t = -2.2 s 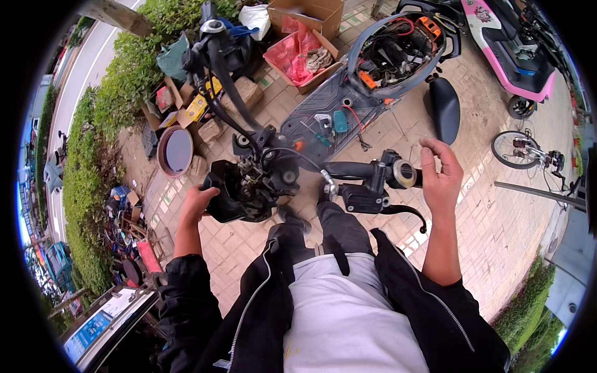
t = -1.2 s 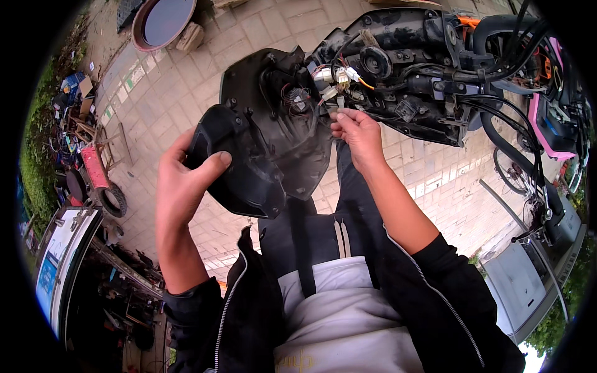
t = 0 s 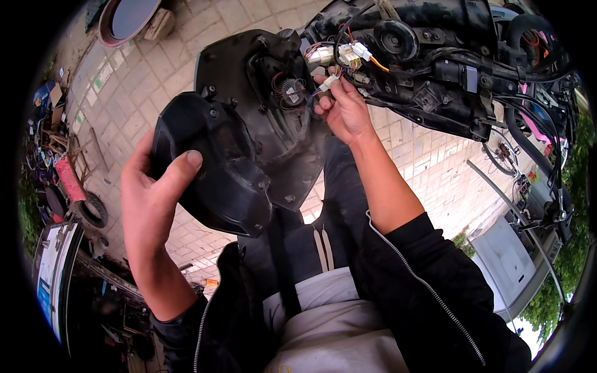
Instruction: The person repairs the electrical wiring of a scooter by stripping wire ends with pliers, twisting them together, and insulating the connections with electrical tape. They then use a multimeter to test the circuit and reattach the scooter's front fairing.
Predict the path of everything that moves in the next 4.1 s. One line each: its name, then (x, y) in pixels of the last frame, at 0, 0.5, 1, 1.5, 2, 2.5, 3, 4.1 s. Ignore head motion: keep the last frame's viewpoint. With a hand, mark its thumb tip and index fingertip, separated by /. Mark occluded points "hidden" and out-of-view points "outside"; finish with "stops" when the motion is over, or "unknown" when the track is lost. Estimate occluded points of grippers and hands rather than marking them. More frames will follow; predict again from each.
black plastic front fairing: (244, 132) (239, 131) (239, 133) (233, 132) (215, 136) (234, 130) (250, 129) (256, 128)
white wiring connector: (328, 83) (325, 77) (329, 77) (336, 86) (337, 87) (334, 90) (339, 86) (315, 86)
left hand: (194, 154)/(185, 123) (189, 146)/(183, 123) (190, 148)/(186, 122) (193, 150)/(186, 119) (186, 154)/(180, 121) (186, 153)/(177, 123) (185, 152)/(175, 127) (181, 166)/(177, 140)
right hand: (337, 79)/(329, 71) (352, 79)/(345, 79) (348, 83)/(346, 79) (349, 73)/(338, 76) (349, 73)/(335, 67) (335, 78)/(337, 69) (326, 80)/(330, 76) (315, 87)/(306, 77)

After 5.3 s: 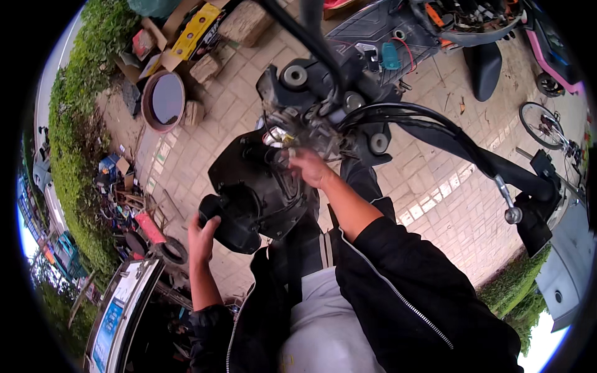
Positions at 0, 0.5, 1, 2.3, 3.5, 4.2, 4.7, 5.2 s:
black plastic front fairing: (257, 193) (235, 209) (229, 212) (251, 203) (254, 191) (245, 207) (247, 193) (248, 190)
white wiring connector: (291, 153) (301, 146) (303, 143) (296, 147) hidden hidden (301, 140) (301, 140)
left hand: (217, 216)/(215, 207) (221, 217)/(220, 204) (219, 215)/(219, 202) (220, 213)/(220, 205) (229, 194)/(219, 189) (213, 247)/(211, 232) (221, 229)/(219, 211) (224, 218)/(220, 207)
right hand: (289, 158)/(284, 154) (297, 153)/(293, 147) (297, 150)/(293, 141) (291, 156)/(290, 144) (302, 178)/(300, 176) (301, 188)/(302, 181) (305, 187)/(308, 176) (305, 186)/(309, 177)

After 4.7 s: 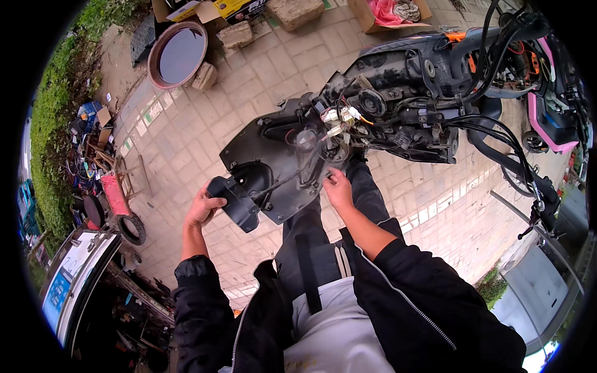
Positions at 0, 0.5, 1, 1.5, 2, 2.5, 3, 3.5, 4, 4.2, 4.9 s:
teal multimeter: (427, 82) (427, 82) (427, 82) (427, 82) (427, 82) (416, 89) (453, 130) (468, 215) (376, 302) (390, 277) (479, 168)
red test probe with lead: hidden hidden hidden (415, 111) (415, 111) hidden hidden hidden (460, 154) (493, 167) hidden
black test probe with lead: hidden hidden hidden (417, 115) (417, 115) hidden hidden hidden (468, 172) (495, 171) hidden
left hand: (225, 202)/(226, 181) (228, 191)/(221, 179) (217, 184)/(204, 175) (345, 155)/(340, 157) (364, 213)/(358, 210) (375, 311)/(368, 311) (418, 249)/(411, 246) (463, 215)/(460, 210) (372, 284)/(365, 274) (387, 258)/(379, 249) (458, 158)/(442, 142)
right hand: (323, 179)/(327, 170) (325, 178)/(329, 170) (372, 171)/(375, 168) (452, 169)/(450, 168) (453, 145)/(453, 136) (410, 85)/(402, 78) (450, 133)/(442, 128) (471, 203)/(454, 202) (481, 195)/(483, 192) (504, 192)/(506, 189) unknown

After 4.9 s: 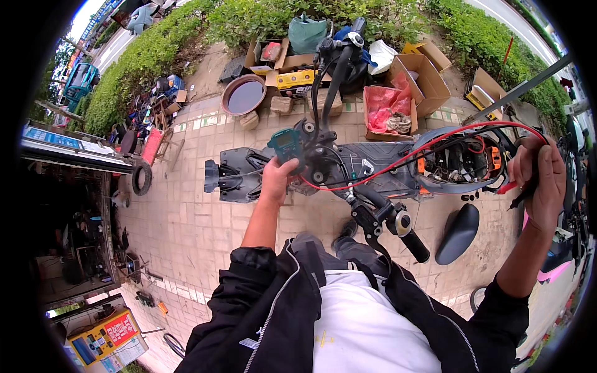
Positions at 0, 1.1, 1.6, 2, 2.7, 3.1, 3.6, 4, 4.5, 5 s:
teal multimeter: (287, 150) (253, 119) (336, 288) (437, 312) (373, 322) (396, 306) (354, 325) (402, 329) (420, 300) (356, 239)
red test probe with lead: (509, 186) (321, 239) hidden hidden hidden hidden hidden hidden hidden hidden
black test probe with lead: (524, 193) (394, 254) (400, 269) (404, 281) (364, 290) (369, 294) (282, 263) (235, 241) (198, 220) (251, 224)
left hand: (296, 160)/(295, 155) (264, 175)/(281, 130) (309, 301)/(327, 264) (304, 286)/(310, 273) (252, 254)/(288, 265) (224, 257)/(247, 270) (194, 265)/(215, 280) (184, 249)/(205, 256) (189, 223)/(192, 225) (243, 210)/(248, 207)
right hand: (546, 143)/(524, 141) (335, 265)/(338, 257) (312, 306)/(324, 272) (430, 317)/(424, 300) (354, 332)/(377, 293) (375, 316)/(399, 280) (338, 330)/(346, 305) (394, 325)/(397, 312) (417, 306)/(414, 293) (361, 246)/(363, 244)

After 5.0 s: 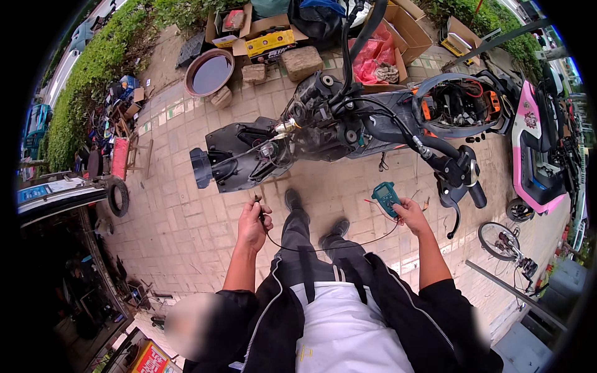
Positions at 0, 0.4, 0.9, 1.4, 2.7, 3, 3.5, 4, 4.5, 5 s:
black test probe with lead: (260, 214) (291, 181) (302, 173) (299, 163) (300, 157) (292, 147) stops
white wiring connector: hidden (279, 138) (279, 138) (279, 138) (287, 146) (288, 147) (290, 150) (291, 153) (291, 154) (284, 153)
left hand: (257, 202)/(260, 196) (285, 169)/(285, 166) (293, 160)/(292, 161) (288, 154)/(289, 157) (278, 133)/(284, 130) (276, 131)/(283, 128) stops
right hand: (394, 206)/(394, 203) (369, 151)/(371, 149) (370, 156)/(374, 153) (301, 169)/(300, 164) (299, 162)/(298, 152) (293, 153)/(292, 144) (293, 152)/(291, 144) (291, 145)/(290, 144) (289, 146)/(290, 143) (293, 164)/(298, 151)

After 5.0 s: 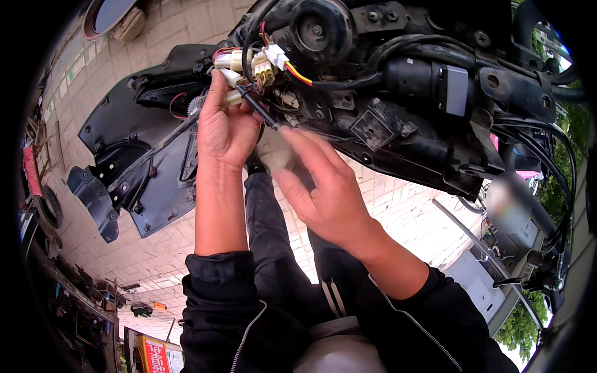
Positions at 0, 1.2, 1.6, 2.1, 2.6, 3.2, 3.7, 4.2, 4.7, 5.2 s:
red test probe with lead: hidden (337, 124) (343, 156) (463, 198) (502, 134) (485, 72) (479, 76) (462, 68) (462, 71) (464, 74)
white wiring connector: (233, 97) hidden (221, 18) hidden hidden hidden hidden hidden hidden hidden
left hand: (214, 71)/(239, 64) (293, 233)/(295, 228) (300, 230)/(301, 227) (376, 253)/(370, 245) (453, 214)/(444, 206) (480, 149)/(474, 147) (505, 103)/(498, 98) (503, 115)/(495, 109) (492, 150)/(480, 141) (484, 173)/(472, 165)
right hand: (284, 173)/(290, 134) (333, 122)/(335, 126) (343, 154)/(339, 149) (474, 195)/(460, 188) (515, 126)/(505, 121) (490, 59)/(485, 61) (481, 64)/(477, 67) (461, 59)/(461, 61) stops

